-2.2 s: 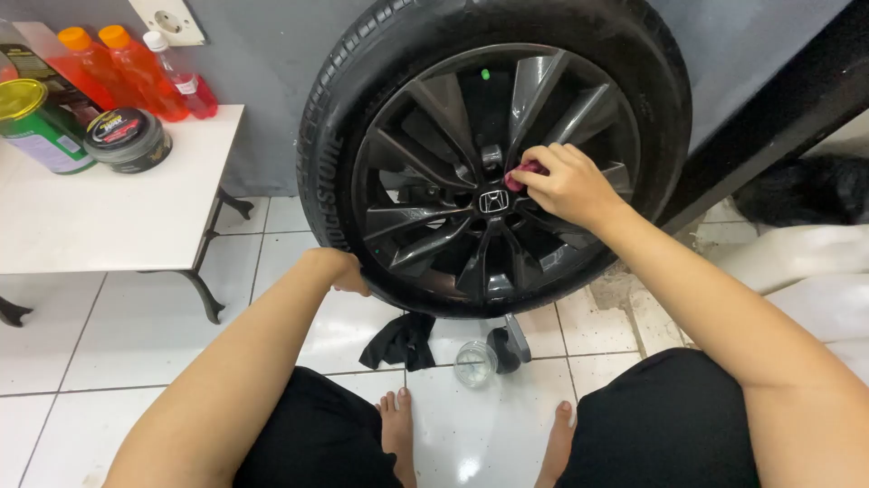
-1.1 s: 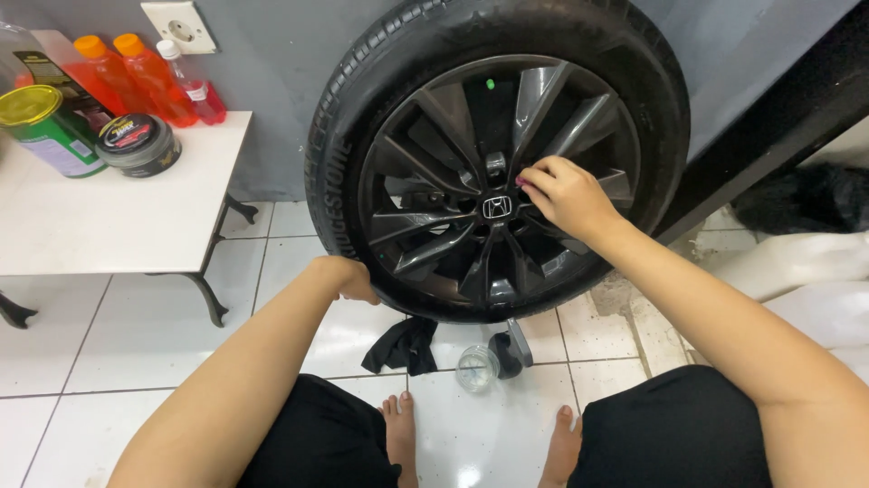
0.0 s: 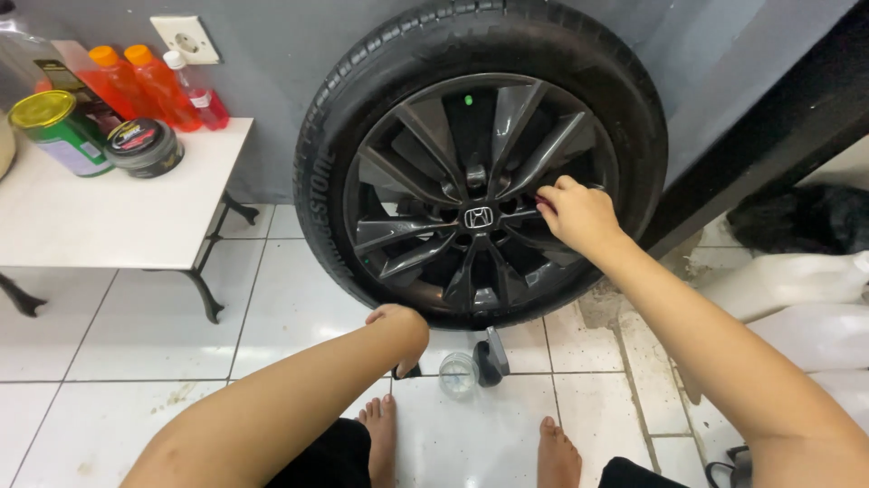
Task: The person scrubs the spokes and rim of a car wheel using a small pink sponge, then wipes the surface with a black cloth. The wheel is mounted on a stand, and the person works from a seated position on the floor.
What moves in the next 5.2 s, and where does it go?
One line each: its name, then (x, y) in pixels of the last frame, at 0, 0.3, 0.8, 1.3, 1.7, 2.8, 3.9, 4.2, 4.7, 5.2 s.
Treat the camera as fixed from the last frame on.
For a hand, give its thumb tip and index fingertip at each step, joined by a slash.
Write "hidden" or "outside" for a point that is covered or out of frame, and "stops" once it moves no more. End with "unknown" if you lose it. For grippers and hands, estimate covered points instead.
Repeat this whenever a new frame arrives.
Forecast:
small pink sponge: (540, 202) (532, 209) (555, 194) (537, 217) (527, 233) (516, 188) (480, 151) (488, 130) (419, 127) (398, 138)
left hand: (398, 372)/(400, 353) (430, 348)/(427, 330) (424, 322)/(421, 311) (429, 331)/(426, 319) (424, 329)/(422, 316) (423, 327)/(419, 312) (423, 323)/(421, 312) (419, 322)/(418, 313) (413, 315)/(415, 307) (417, 321)/(422, 311)
right hand: (543, 205)/(540, 197) (526, 215)/(524, 204) (553, 202)/(553, 194) (529, 224)/(532, 214) (525, 240)/(527, 231) (516, 192)/(516, 186) (484, 154)/(482, 149) (492, 134)/(488, 125) (418, 133)/(413, 120) (402, 140)/(401, 137)

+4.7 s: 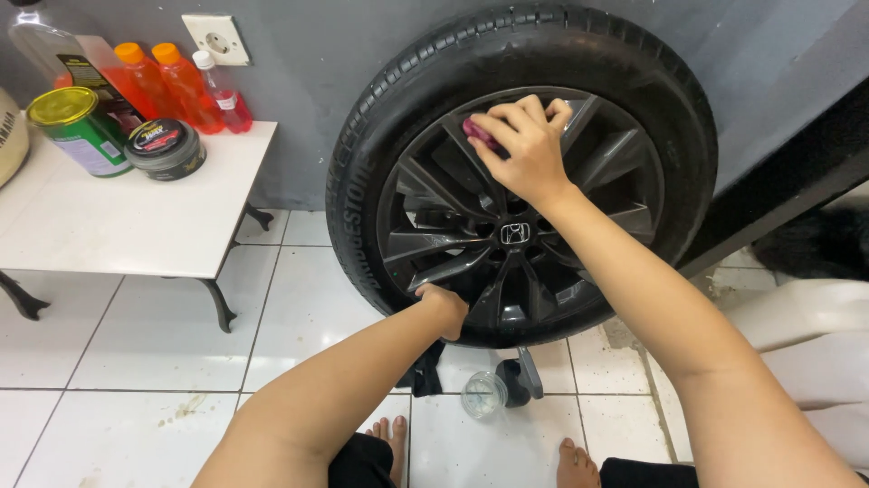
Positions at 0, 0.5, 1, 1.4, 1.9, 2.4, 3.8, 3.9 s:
small pink sponge: (477, 130) (455, 140) (489, 154) (501, 159) (485, 131) (494, 175) (486, 201) (479, 188)
right hand: (475, 136)/(472, 123) (459, 143)/(459, 139) (487, 155)/(488, 146) (492, 155)/(495, 145) (486, 133)/(485, 125) (495, 176)/(494, 169) (492, 196)/(491, 195) (486, 184)/(483, 184)

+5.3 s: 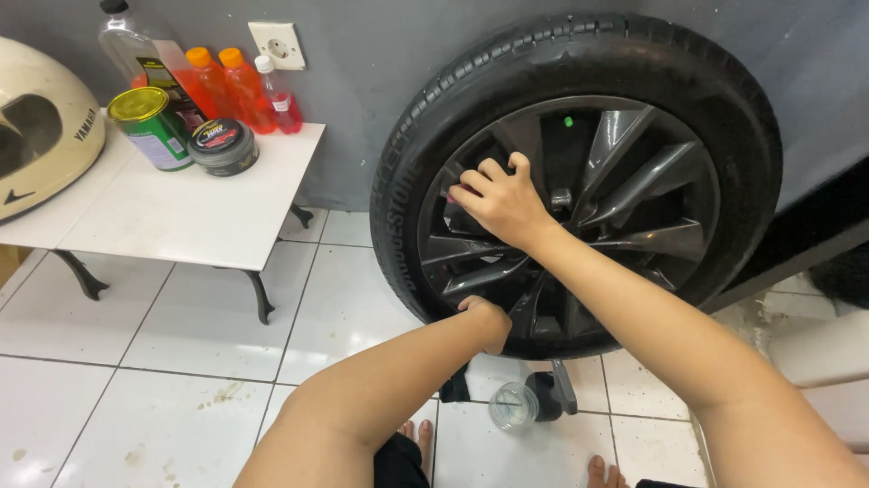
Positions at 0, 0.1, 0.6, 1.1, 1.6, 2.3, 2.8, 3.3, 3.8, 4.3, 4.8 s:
small pink sponge: (454, 194) (465, 203) (477, 186) (493, 200) (500, 197) (520, 229) (438, 240) (460, 245) (565, 240) (545, 247) (551, 264)
left hand: (486, 344)/(487, 334) (486, 343)/(487, 334) (482, 335)/(482, 327) (477, 333)/(476, 326) (477, 334)/(477, 326) (469, 337)/(464, 330) (470, 338)/(467, 329) (472, 336)/(468, 327) (463, 336)/(459, 329) (468, 343)/(465, 334) (474, 344)/(470, 334)
right hand: (458, 190)/(457, 194) (472, 200)/(470, 200) (478, 188)/(476, 180) (498, 204)/(492, 195) (501, 200)/(503, 192) (523, 228)/(523, 228) (442, 244)/(435, 245) (466, 247)/(460, 245) (576, 242)/(573, 238) (552, 250)/(548, 249) (556, 265)/(554, 264)

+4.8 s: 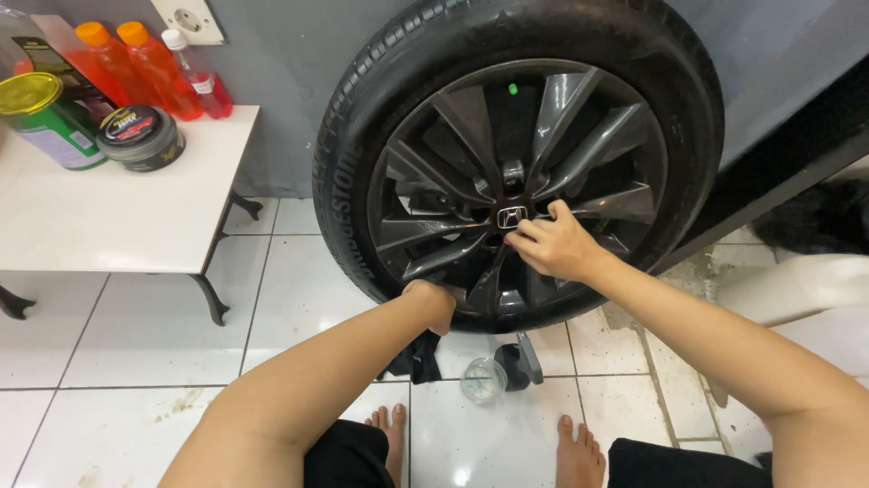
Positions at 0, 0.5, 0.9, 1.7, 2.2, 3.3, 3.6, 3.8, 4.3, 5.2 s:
small pink sponge: (509, 239) (516, 233) (507, 234) (509, 232) (509, 230) (509, 226) (509, 220) (510, 215) (511, 203) (502, 222)
right hand: (514, 239)/(512, 238) (521, 234)/(522, 231) (511, 234)/(511, 233) (509, 238)/(506, 233) (516, 232)/(517, 230) (515, 230)/(516, 225) (517, 230)/(516, 225) (527, 225)/(524, 220) (518, 206)/(521, 207) (507, 225)/(509, 222)

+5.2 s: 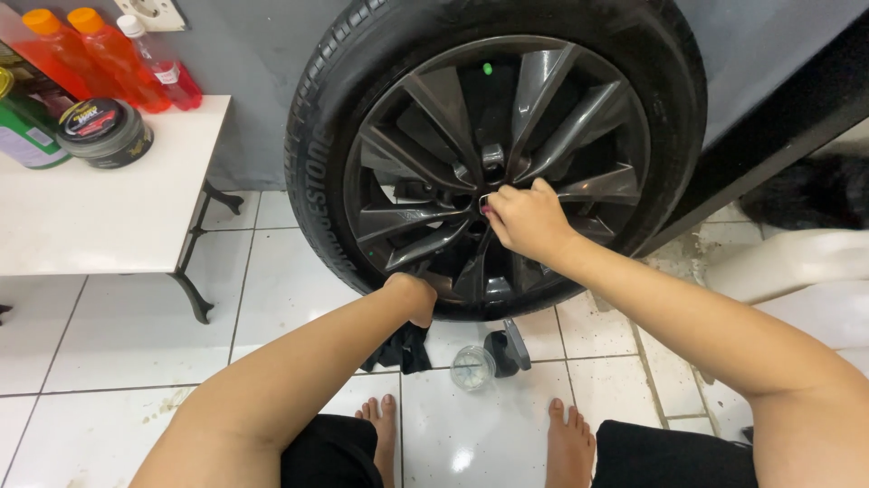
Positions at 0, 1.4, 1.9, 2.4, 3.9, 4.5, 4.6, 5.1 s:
right hand: (491, 213)/(494, 210) (495, 210)/(504, 208) (492, 202)/(501, 204) (493, 221)/(505, 216) (494, 223)/(503, 220) (502, 220)/(511, 221) (505, 220)/(514, 222) (499, 219)/(507, 217)

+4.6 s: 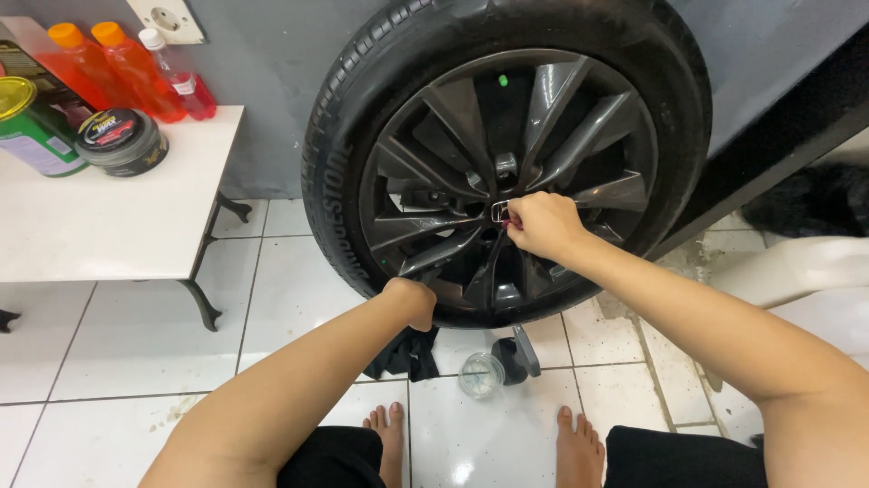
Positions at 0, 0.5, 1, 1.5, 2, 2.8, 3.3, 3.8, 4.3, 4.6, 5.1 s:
small pink sponge: (508, 222) (499, 222) (512, 219) (520, 207) hidden hidden hidden hidden (506, 231) stops
right hand: (513, 227)/(522, 230) (507, 227)/(515, 225) (517, 224)/(524, 224) (526, 204)/(529, 198) (512, 223)/(516, 227) (504, 228)/(503, 231) (515, 226)/(515, 233) (505, 225)/(506, 231) (515, 231)/(513, 234) stops

